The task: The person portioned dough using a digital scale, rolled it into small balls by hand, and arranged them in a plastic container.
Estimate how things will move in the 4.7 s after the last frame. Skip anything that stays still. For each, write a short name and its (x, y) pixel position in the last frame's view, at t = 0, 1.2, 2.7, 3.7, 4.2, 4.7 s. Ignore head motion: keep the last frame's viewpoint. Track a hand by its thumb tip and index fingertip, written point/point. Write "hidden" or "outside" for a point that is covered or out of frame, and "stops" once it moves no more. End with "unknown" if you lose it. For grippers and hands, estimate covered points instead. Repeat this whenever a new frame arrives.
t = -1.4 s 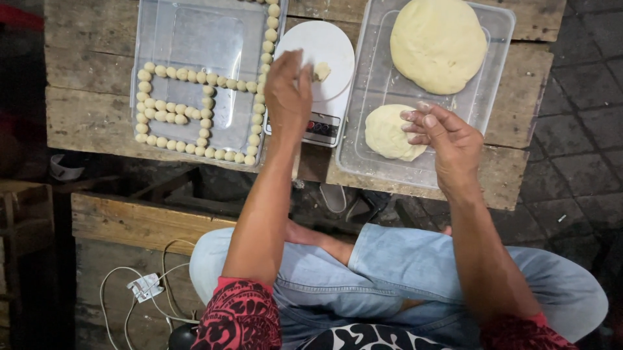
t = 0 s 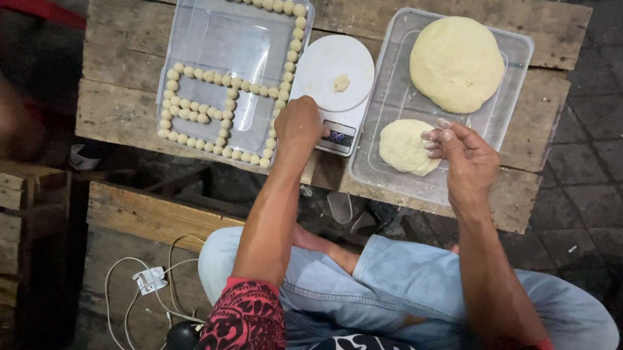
small dough piece: (341, 84) (433, 132) (426, 168) hidden hidden hidden
left hand: (319, 129)/(312, 122) (427, 143)/(428, 128) (447, 162)/(456, 154) (427, 173)/(424, 142) (421, 203)/(422, 170) (385, 298)/(397, 289)
right hand: (445, 131)/(443, 123) (437, 136)/(441, 127) (480, 139)/(464, 119) (393, 194)/(414, 148) (387, 215)/(394, 174) outside/(385, 345)

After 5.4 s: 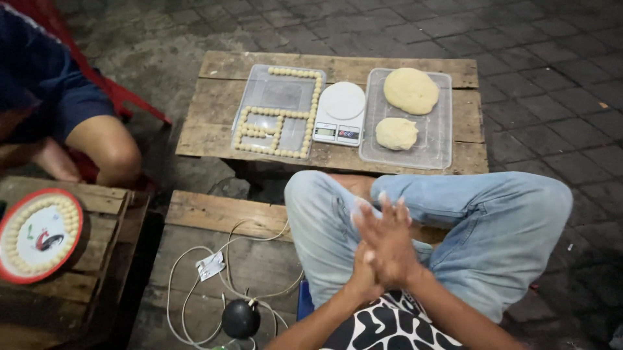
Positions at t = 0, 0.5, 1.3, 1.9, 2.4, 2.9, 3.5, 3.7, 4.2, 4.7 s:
small dough piece: hidden (306, 192) hidden hidden (265, 146) hidden hidden hidden hidden hidden
left hand: (368, 255)/(360, 220) (313, 188)/(310, 181) (273, 136)/(269, 130) (255, 142)/(250, 134) (272, 141)/(264, 140) (263, 136)/(254, 137) (261, 134)/(257, 130) (267, 135)/(262, 129) stops
right hand: (369, 227)/(365, 190) (399, 199)/(399, 181) (407, 185)/(404, 180) (413, 182)/(411, 177) (419, 180)/(421, 177) stops

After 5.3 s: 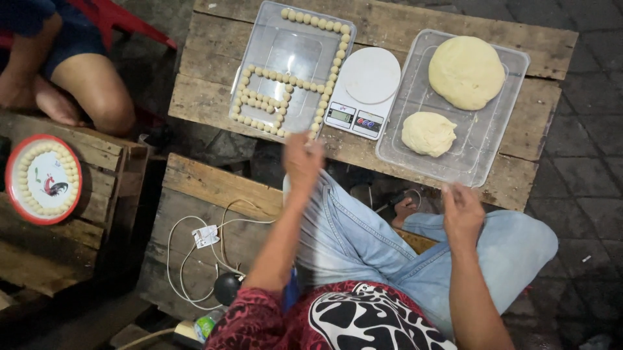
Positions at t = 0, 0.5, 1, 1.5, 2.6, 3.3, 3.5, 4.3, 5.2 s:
small dough piece: hidden hidden hidden (445, 163) (460, 178) (382, 81) (377, 84) stops
left hand: (321, 144)/(313, 137) (391, 198)/(395, 170) (411, 199)/(416, 169) (432, 171)/(451, 154) (458, 183)/(461, 173) (373, 85)/(373, 77) (372, 108)/(367, 102) (382, 221)/(377, 219) (425, 165)/(412, 167)
right hand: (445, 188)/(452, 183) (431, 155)/(456, 144) (437, 156)/(447, 152) (441, 163)/(444, 158) (475, 188)/(459, 182) (466, 189)/(463, 188) (466, 197)/(464, 194) (433, 211)/(438, 207) (399, 127)/(416, 109)

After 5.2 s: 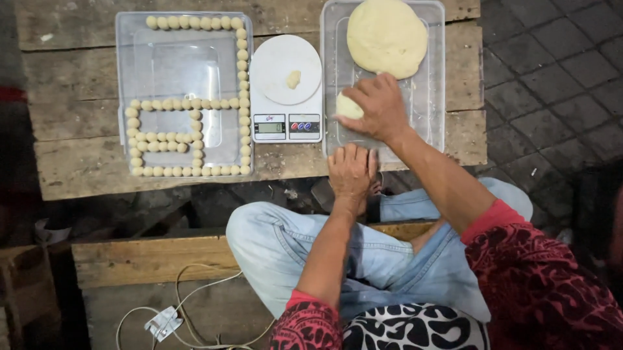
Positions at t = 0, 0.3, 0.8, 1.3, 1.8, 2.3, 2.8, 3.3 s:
medium lump of dough: (358, 107) (347, 95) (373, 125) (358, 127) (373, 127) (375, 141) (368, 134) (370, 126)
left hand: (376, 153)/(363, 160) (374, 147)/(363, 156) (377, 158)/(363, 162) (382, 187)/(369, 182) stops
right hand: (334, 122)/(345, 94) (325, 84)/(330, 64) (372, 153)/(360, 129) (348, 149)/(343, 123) (376, 141)/(389, 119) (383, 163)/(375, 134) (380, 154)/(392, 122) (352, 149)/(350, 121)

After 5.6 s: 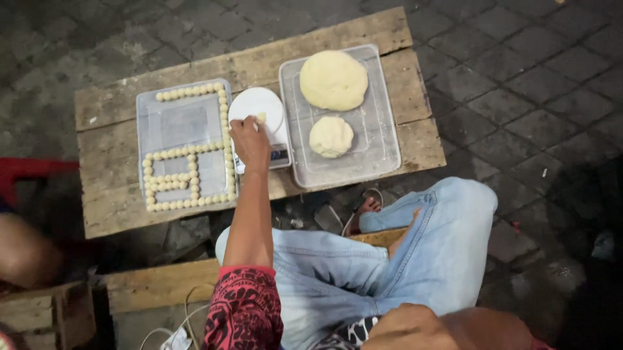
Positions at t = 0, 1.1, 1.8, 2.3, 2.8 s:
small dough piece: (261, 119) (345, 209) (356, 205) (375, 207) hidden
left hand: (259, 125)/(253, 121) (341, 213)/(335, 203) (350, 223)/(348, 220) (327, 141)/(322, 139) (347, 187)/(360, 178)

